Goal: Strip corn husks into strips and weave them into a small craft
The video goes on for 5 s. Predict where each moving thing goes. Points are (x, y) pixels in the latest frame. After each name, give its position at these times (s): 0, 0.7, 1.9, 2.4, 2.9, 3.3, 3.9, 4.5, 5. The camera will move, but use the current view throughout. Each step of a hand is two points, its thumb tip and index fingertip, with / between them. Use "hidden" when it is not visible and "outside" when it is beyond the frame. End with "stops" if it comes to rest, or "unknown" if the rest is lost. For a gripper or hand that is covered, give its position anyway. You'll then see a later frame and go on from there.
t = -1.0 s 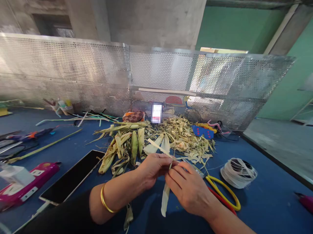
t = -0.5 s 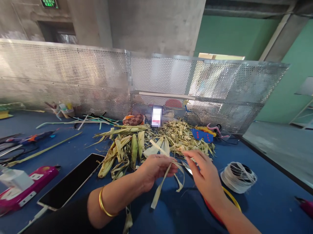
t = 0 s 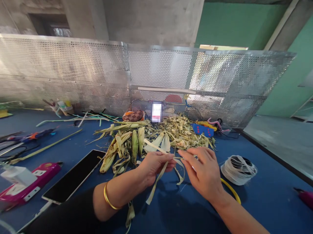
partly woven corn husk strips: (173, 159) (174, 161) (173, 156) (178, 167) (174, 163) (176, 164) (176, 159) stops
left hand: (174, 155)/(173, 159) (175, 161)/(177, 159) (172, 150)/(175, 156) (184, 168)/(181, 173) (176, 159)/(173, 165) (180, 159)/(179, 168) (176, 155)/(179, 159) (176, 159)/(177, 161) (175, 158)/(178, 162)
right hand: (184, 160)/(178, 153) (173, 178)/(170, 182) (181, 155)/(177, 162) (179, 157)/(179, 163) (175, 166)/(182, 175) (179, 157)/(179, 164) (174, 162)/(172, 166) (181, 162)/(179, 168) (178, 163)/(179, 170)

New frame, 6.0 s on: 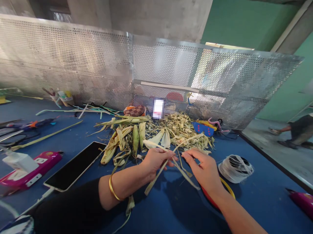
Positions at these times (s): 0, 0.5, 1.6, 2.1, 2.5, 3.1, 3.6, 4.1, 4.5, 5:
partly woven corn husk strips: (173, 155) (177, 171) (169, 155) (175, 157) (170, 153) (177, 163) (175, 159) (177, 161) (177, 161) (180, 162)
left hand: (176, 154)/(176, 159) (182, 174)/(184, 180) (176, 154)/(175, 156) (179, 148)/(179, 157) (170, 144)/(172, 148) (187, 160)/(182, 170) (177, 160)/(179, 164) (178, 161)/(180, 166) (180, 161)/(180, 163) (178, 163)/(181, 168)
right hand: (184, 155)/(183, 162) (168, 158)/(171, 164) (165, 170)/(161, 171) (178, 151)/(178, 158) (178, 158)/(175, 154) (182, 156)/(179, 162) (182, 156)/(179, 153) (192, 150)/(188, 154) (189, 153)/(192, 162) (184, 164)/(191, 173)

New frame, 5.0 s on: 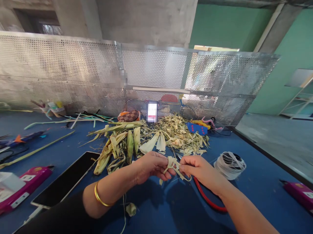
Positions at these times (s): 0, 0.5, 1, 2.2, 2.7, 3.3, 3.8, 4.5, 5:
partly woven corn husk strips: (174, 165) (173, 169) (174, 171) (180, 182) (180, 180) (173, 163) (164, 160) stops
left hand: (171, 166)/(175, 171) (173, 168)/(175, 176) (174, 158)/(174, 176) (186, 187)/(181, 196) (186, 190)/(185, 195) (177, 168)/(177, 172) (172, 156)/(169, 161) (169, 154)/(171, 153) (167, 153)/(169, 154)
right hand: (178, 167)/(185, 175) (177, 172)/(184, 179) (175, 172)/(171, 165) (173, 154)/(175, 162) (174, 151)/(175, 156) (175, 163)/(173, 166) (177, 164)/(167, 160) (168, 169)/(162, 169) (164, 185)/(159, 188)

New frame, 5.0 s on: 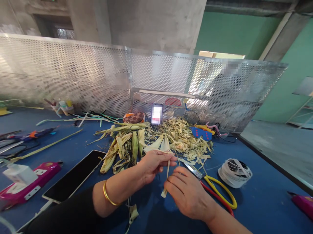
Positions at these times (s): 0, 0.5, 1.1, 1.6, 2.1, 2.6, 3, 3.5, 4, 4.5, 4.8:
partly woven corn husk strips: (170, 162) (177, 163) (181, 176) (183, 184) (178, 174) (171, 163) (173, 160) (173, 158) (175, 163) (176, 167) (177, 175)
left hand: (173, 155)/(174, 157) (181, 160)/(180, 167) (187, 172)/(184, 181) (190, 186)/(190, 192) (182, 172)/(183, 178) (178, 159)/(176, 164) (180, 162)/(178, 163) (176, 158)/(177, 158) (180, 161)/(174, 169) (183, 165)/(178, 172) (183, 180)/(183, 186)
right hand: (170, 187)/(164, 190) (186, 154)/(183, 159) (188, 152)/(192, 144) (175, 165)/(179, 169) (183, 165)/(183, 171) (179, 174)/(168, 168) (177, 174)/(170, 173) (179, 161)/(179, 168) (182, 169)/(191, 183) (181, 163)/(181, 170) (174, 165)/(171, 167)

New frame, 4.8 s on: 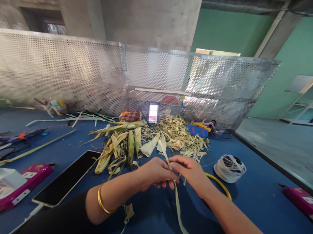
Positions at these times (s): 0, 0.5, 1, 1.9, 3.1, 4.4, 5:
partly woven corn husk strips: (173, 174) (175, 176) (169, 161) (171, 162) (168, 158) (170, 161) (172, 158)
left hand: (178, 178)/(178, 184) (184, 175)/(181, 182) (175, 161)/(175, 162) (174, 164)/(174, 160) (173, 155)/(170, 159) (172, 159)/(173, 163) (177, 163)/(176, 159)
right hand: (170, 163)/(167, 166) (179, 156)/(176, 156) (171, 176)/(164, 173) (169, 183)/(166, 187) (176, 161)/(178, 172) (174, 163)/(177, 172) (175, 159)/(173, 158)

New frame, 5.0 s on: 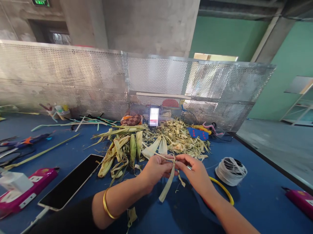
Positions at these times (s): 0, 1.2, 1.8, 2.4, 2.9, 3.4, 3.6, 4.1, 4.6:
partly woven corn husk strips: (174, 161) (167, 159) (177, 153) (171, 158) (168, 163) (168, 162) (168, 160) (173, 167) (174, 165)
left hand: (178, 166)/(178, 161) (171, 161)/(173, 159) (174, 160)/(180, 151) (174, 160)/(170, 160) (172, 157)/(170, 162) (171, 157)/(169, 160) (171, 154)/(169, 159) (177, 161)/(175, 168) (175, 165)/(176, 162)
right hand: (176, 162)/(174, 160) (172, 173)/(163, 170) (189, 156)/(182, 165) (176, 168)/(171, 169) (170, 177)/(163, 173) (170, 181)/(167, 181) (168, 196)/(165, 187) (178, 164)/(174, 164) (181, 163)/(179, 168)

